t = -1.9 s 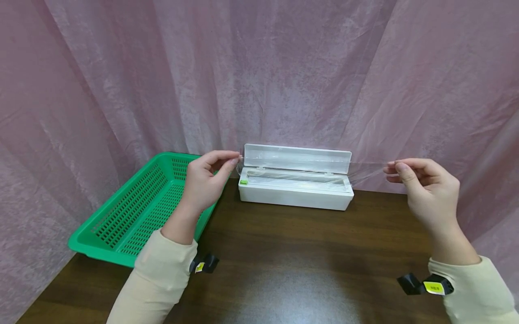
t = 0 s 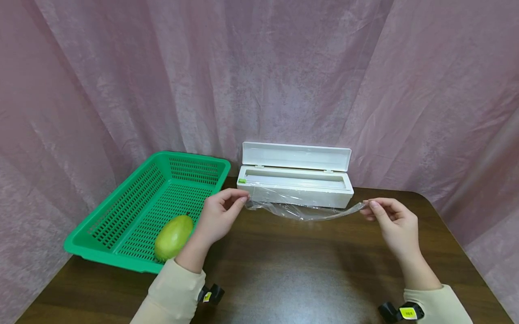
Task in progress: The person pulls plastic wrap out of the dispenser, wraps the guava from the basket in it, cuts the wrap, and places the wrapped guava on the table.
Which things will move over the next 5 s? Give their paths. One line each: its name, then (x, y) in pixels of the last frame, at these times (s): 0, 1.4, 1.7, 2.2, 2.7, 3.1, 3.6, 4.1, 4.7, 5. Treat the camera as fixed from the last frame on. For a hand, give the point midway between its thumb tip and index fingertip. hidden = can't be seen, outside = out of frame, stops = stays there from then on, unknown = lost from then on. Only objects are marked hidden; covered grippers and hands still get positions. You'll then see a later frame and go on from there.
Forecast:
clear plastic wrap sheet: (302, 206) (300, 218) (299, 222) (299, 225) (298, 228) (299, 232) (298, 232) (296, 234) stops
left hand: (246, 197) (248, 219) (248, 220) (249, 224) (251, 235) (249, 245) (250, 243) (247, 231) (238, 218) (230, 214)
right hand: (367, 202) (356, 226) (354, 229) (350, 240) (348, 251) (348, 261) stops

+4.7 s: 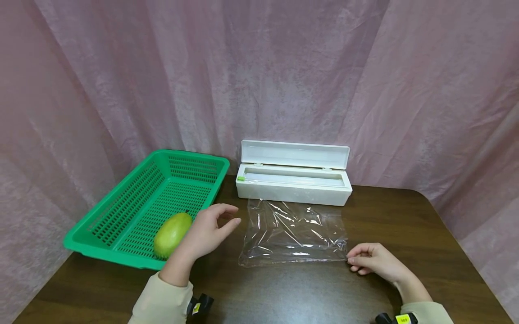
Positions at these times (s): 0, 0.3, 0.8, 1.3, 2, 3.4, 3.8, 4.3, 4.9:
yellow-green guava: (173, 236) (173, 236) (173, 236) (173, 236) (173, 236) (174, 235) (174, 235) (174, 235) (172, 224)
left hand: (236, 215) (229, 212) (218, 209) (207, 209) (195, 208) (181, 218) (178, 221) (175, 224) (170, 214)

